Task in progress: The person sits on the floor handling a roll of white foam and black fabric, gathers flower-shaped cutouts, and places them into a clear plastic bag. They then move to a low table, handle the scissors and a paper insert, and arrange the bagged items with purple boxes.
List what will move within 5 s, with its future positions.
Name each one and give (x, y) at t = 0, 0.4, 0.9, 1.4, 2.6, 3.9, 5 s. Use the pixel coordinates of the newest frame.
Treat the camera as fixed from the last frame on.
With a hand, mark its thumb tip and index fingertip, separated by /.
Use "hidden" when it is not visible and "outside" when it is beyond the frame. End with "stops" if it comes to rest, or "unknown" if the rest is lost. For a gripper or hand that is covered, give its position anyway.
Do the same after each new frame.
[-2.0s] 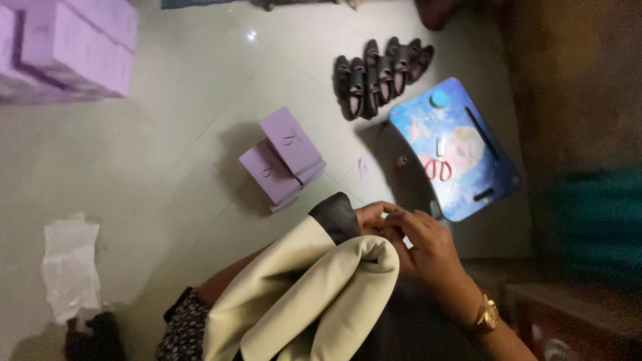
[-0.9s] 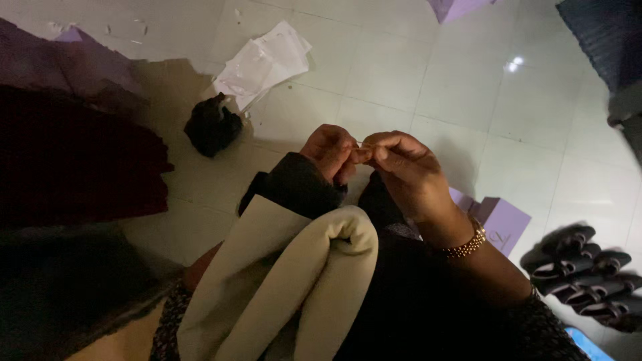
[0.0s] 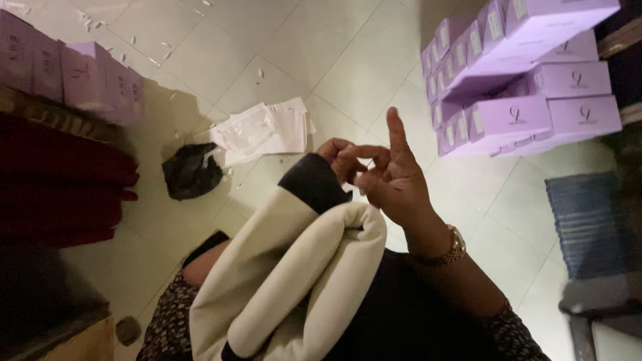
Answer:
roll of white foam and black fabric: (291, 271) (332, 167) (386, 78) outside outside outside outside
left hand: (345, 151)/(354, 153) (391, 57)/(405, 61) outside outside outside outside outside
right hand: (361, 178)/(389, 113) (402, 49)/(405, 39) outside outside outside outside outside

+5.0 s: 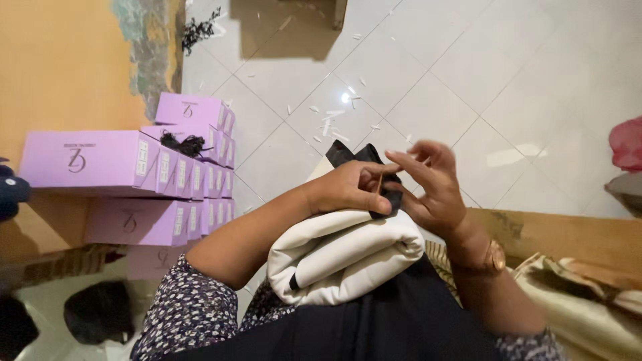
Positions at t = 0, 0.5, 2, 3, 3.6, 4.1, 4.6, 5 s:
roll of white foam and black fabric: (343, 251) (320, 119) outside outside outside outside outside outside
thin rubber band: (380, 185) (356, 56) hidden hidden hidden outside outside outside
left hand: (386, 207)/(407, 174) (350, 71)/(359, 64) outside outside outside outside outside outside
right hand: (391, 189)/(388, 163) (395, 103)/(368, 49) outside outside outside outside outside outside

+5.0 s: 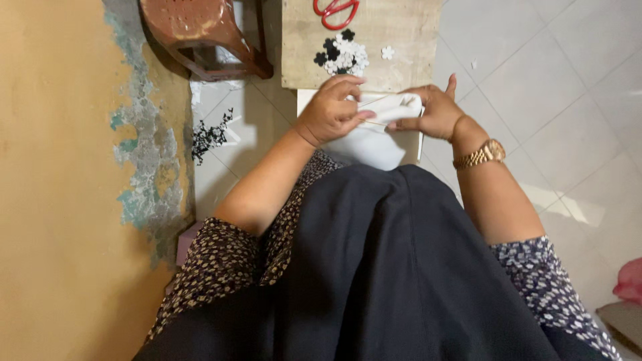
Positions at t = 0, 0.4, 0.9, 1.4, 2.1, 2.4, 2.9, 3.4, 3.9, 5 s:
roll of white foam and black fabric: (374, 130) (365, 138) (386, 130) (385, 127) (362, 144) (371, 151) (378, 149) (387, 148) (402, 137) (356, 119)
thin rubber band: (375, 110) (367, 126) (386, 138) (382, 135) (379, 131) (369, 128) (353, 124) hidden hidden (380, 103)
left hand: (372, 122)/(354, 119) (358, 122)/(330, 115) (365, 139)/(339, 130) (340, 144)/(328, 138) (307, 133)/(317, 124) (321, 130)/(324, 130) (344, 139)/(337, 145) (337, 151)/(344, 145) (361, 154)/(345, 149) (369, 118)/(365, 112)
right hand: (391, 132)/(395, 109) (391, 149)/(392, 120) (416, 134)/(418, 109) (414, 134)/(416, 109) (394, 181)/(388, 153) (405, 168)/(395, 150) (392, 131)/(379, 124) (384, 121)/(395, 128) (445, 90)/(414, 114) (366, 146)/(383, 109)

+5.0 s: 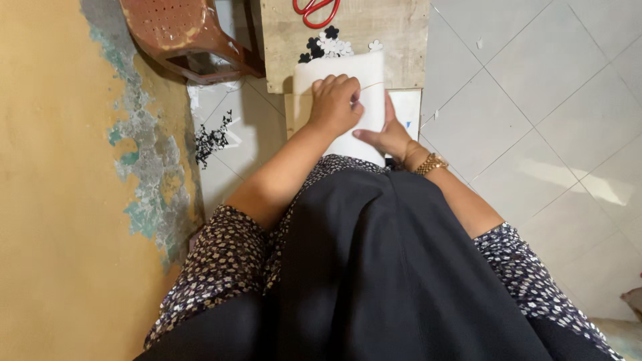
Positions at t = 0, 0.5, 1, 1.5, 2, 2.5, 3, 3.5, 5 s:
roll of white foam and black fabric: (346, 105) (356, 70) (347, 114) (353, 107) (353, 109) (359, 133) (367, 137) stops
thin rubber band: (369, 86) (385, 92) (334, 106) (342, 106) (356, 105) (354, 120) (352, 131) (365, 146) (366, 144)
left hand: (359, 103)/(354, 97) (384, 122)/(371, 116) (340, 129)/(323, 138) (346, 126)/(333, 130) (359, 133)/(348, 136) (379, 104)/(370, 98) (361, 112)/(368, 94) (368, 142)/(365, 104) (365, 132)/(362, 97)
right hand: (359, 134)/(375, 92) (369, 118)/(383, 82) (370, 120)/(398, 78) (346, 157)/(367, 102) (340, 151)/(359, 109) (342, 164)/(341, 142) (346, 188)/(337, 164) (361, 186)/(365, 180) (360, 175)/(365, 177)

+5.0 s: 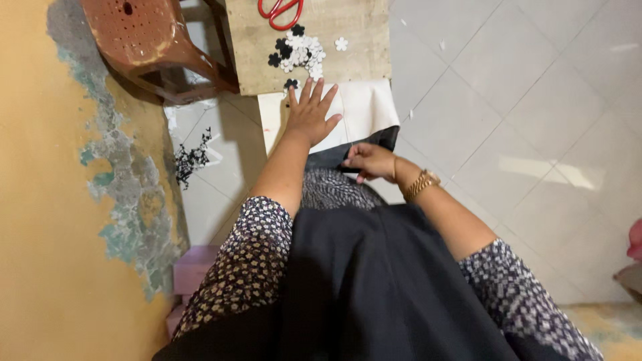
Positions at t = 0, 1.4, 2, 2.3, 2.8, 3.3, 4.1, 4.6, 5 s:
roll of white foam and black fabric: (346, 122) (342, 143) (336, 149) (341, 142) (375, 16) outside outside stops
thin rubber band: (346, 127) (349, 141) (344, 149) (354, 133) (381, 25) outside outside stops
bunch of black and white flower cutouts: (298, 53) (298, 53) (298, 53) (298, 53) (298, 53) (298, 53) (285, 65) (296, 64) (296, 77)
left hand: (343, 114)/(337, 81) (311, 131)/(299, 148) (301, 131)/(291, 146) (311, 118)/(311, 123) (314, 91)/(289, 96) (341, 90)/(284, 96) (315, 63)/(256, 83) (316, 54)/(273, 63) (291, 90)/(280, 90)
right hand: (344, 159)/(349, 161) (352, 191)/(346, 168) (351, 191)/(352, 140) (362, 158)/(365, 121) (423, 56)/(416, 46) outside (327, 84)/(295, 38) (307, 86)/(281, 66) (303, 85)/(290, 79)

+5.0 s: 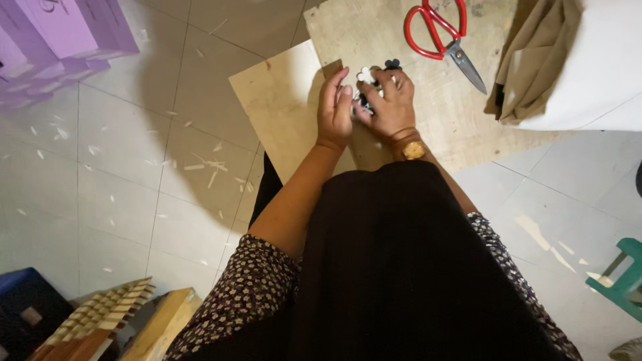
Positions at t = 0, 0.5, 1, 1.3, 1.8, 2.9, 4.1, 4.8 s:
bunch of black and white flower cutouts: (365, 88) (390, 97) (383, 66) (373, 77) (347, 68) (359, 66) (365, 81) (354, 106)
left hand: (348, 87)/(348, 69) (362, 50)/(379, 44) (358, 63)/(387, 45) (353, 36)/(382, 30) (324, 32)/(353, 21) (331, 22)/(367, 14) (351, 42)/(365, 43) (350, 62)/(369, 63)
right hand: (358, 100)/(361, 82) (395, 73)/(397, 65) (347, 64)/(371, 43) (407, 71)/(420, 44) (367, 91)/(381, 47) (406, 78)/(416, 63) (413, 103)/(427, 77) (334, 135)/(354, 81)

